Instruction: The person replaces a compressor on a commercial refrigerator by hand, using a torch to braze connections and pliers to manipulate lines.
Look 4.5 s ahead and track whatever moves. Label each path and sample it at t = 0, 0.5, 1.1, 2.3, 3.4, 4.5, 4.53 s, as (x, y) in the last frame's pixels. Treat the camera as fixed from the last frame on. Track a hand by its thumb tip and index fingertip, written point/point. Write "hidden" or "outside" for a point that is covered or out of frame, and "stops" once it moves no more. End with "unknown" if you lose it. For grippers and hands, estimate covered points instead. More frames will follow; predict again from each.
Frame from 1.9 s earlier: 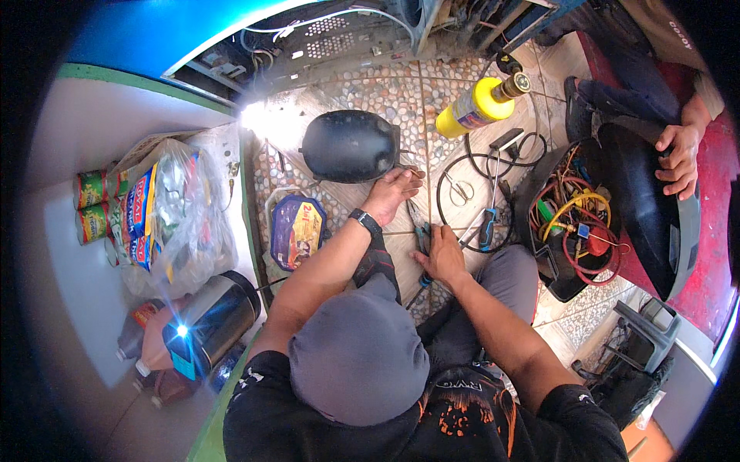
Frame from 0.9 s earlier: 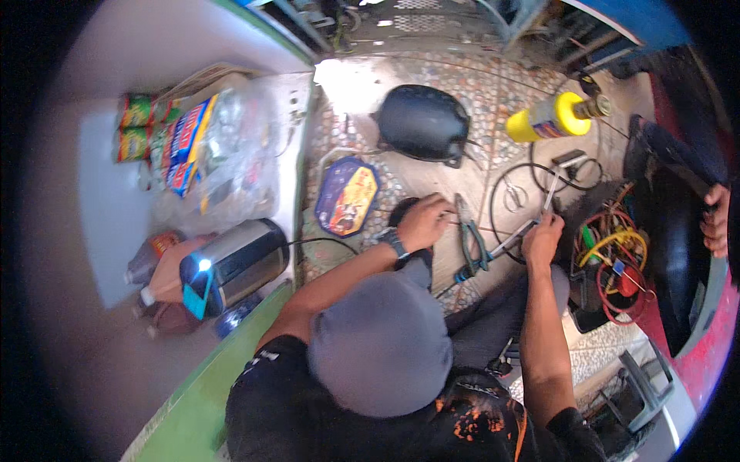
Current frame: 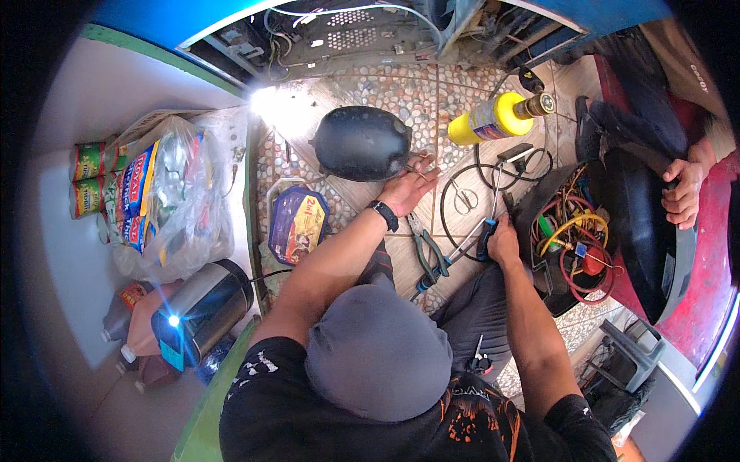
small tube cutter: hidden (474, 204) (457, 185) (447, 200) (424, 163) hidden hidden
left hand: (420, 162)/(425, 155) (424, 166)/(429, 163) (419, 177)/(425, 167) (336, 124)/(317, 109) (427, 166)/(426, 160) (414, 162)/(417, 155) (414, 162)/(417, 155)
right hand: (497, 232)/(500, 219) (478, 214)/(476, 194) (463, 193)/(456, 179) (451, 206)/(447, 194) (433, 159)/(421, 154) (405, 145)/(414, 152) (405, 146)/(412, 150)

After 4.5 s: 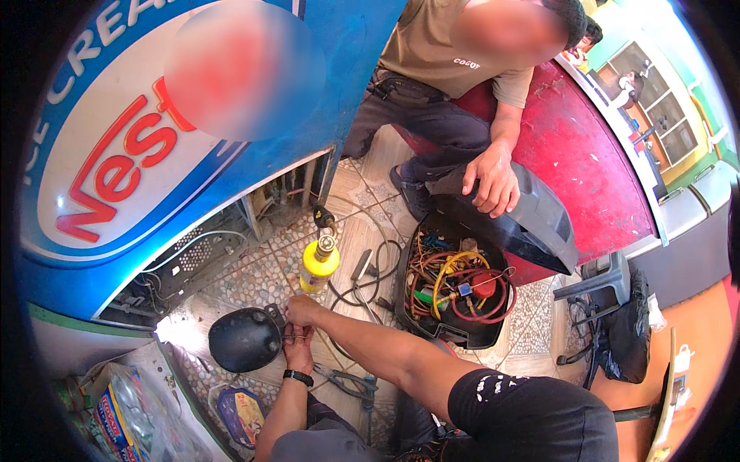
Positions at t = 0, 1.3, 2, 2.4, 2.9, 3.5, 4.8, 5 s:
right hand: (281, 316)/(290, 315) (293, 310)/(290, 311) (297, 309)/(291, 310) (298, 311)/(286, 312) stops

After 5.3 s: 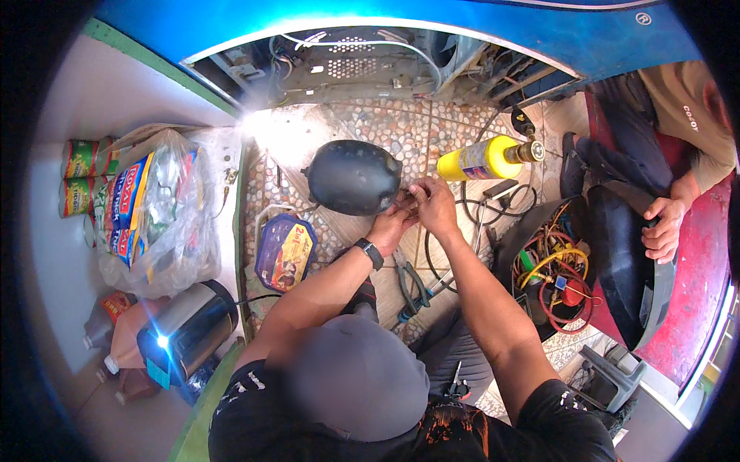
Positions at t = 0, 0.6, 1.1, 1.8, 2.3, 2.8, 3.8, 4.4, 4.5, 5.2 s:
right hand: (411, 190)/(417, 186) (406, 203)/(412, 182) (412, 205)/(409, 190) (407, 183)/(401, 182) (408, 182)/(411, 178) (409, 193)/(419, 182) (411, 185)/(403, 182) (405, 197)/(414, 193) (405, 196)/(419, 190) (408, 205)/(402, 181)

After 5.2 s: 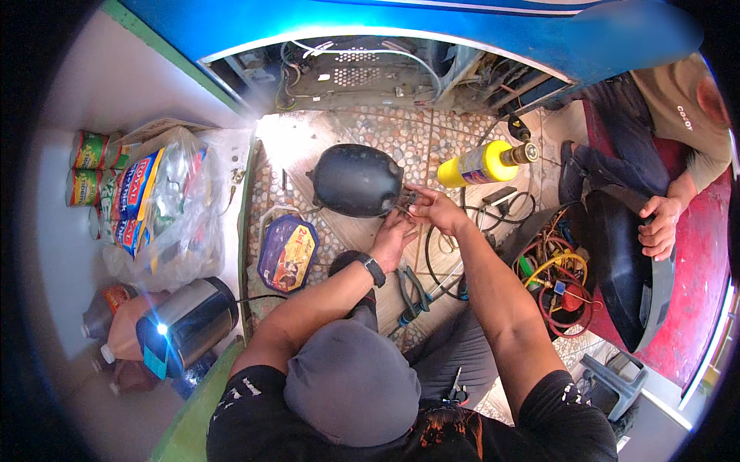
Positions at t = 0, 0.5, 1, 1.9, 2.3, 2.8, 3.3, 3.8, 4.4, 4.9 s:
small tube cutter: (409, 199) (403, 201) (390, 190) (400, 203) (398, 200) (409, 202) (408, 197) (416, 198) (415, 192) (407, 200)
left hand: (409, 218)/(410, 204) (399, 211)/(406, 205) (391, 209)/(399, 205) (399, 213)/(405, 207) (395, 217)/(397, 209) (403, 214)/(408, 206) stops
right hand: (411, 210)/(405, 187) (407, 196)/(399, 187) (389, 195)/(396, 186) (398, 199)/(403, 185) (405, 205)/(400, 188) (416, 191)/(404, 188) (410, 185)/(416, 183) (410, 206)/(418, 195) (418, 195)/(412, 184) (409, 197)/(417, 192)

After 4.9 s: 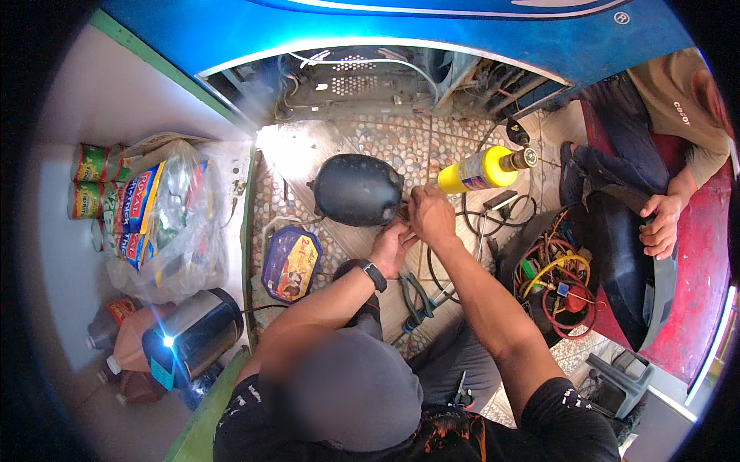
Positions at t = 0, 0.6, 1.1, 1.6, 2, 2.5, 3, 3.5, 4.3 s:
small tube cutter: (408, 207) (412, 207) (414, 203) (411, 209) (415, 205) (413, 201) (412, 209) (416, 204) (417, 219)

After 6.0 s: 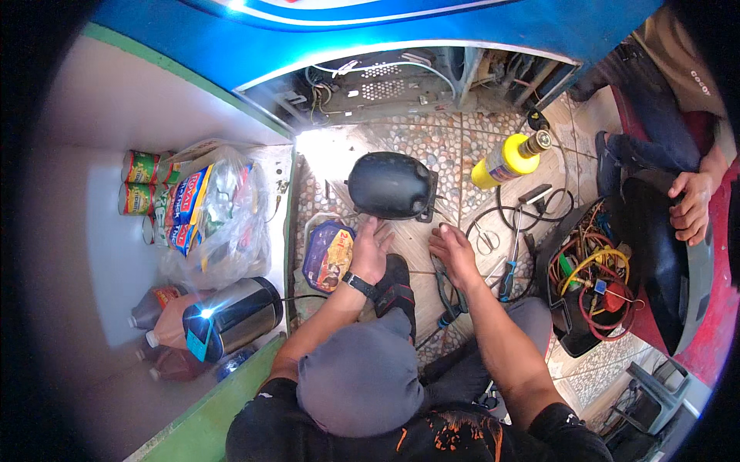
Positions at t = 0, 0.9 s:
left hand: (370, 218)/(376, 214) (357, 206)/(367, 200)
right hand: (444, 227)/(438, 225) (435, 194)/(421, 193)

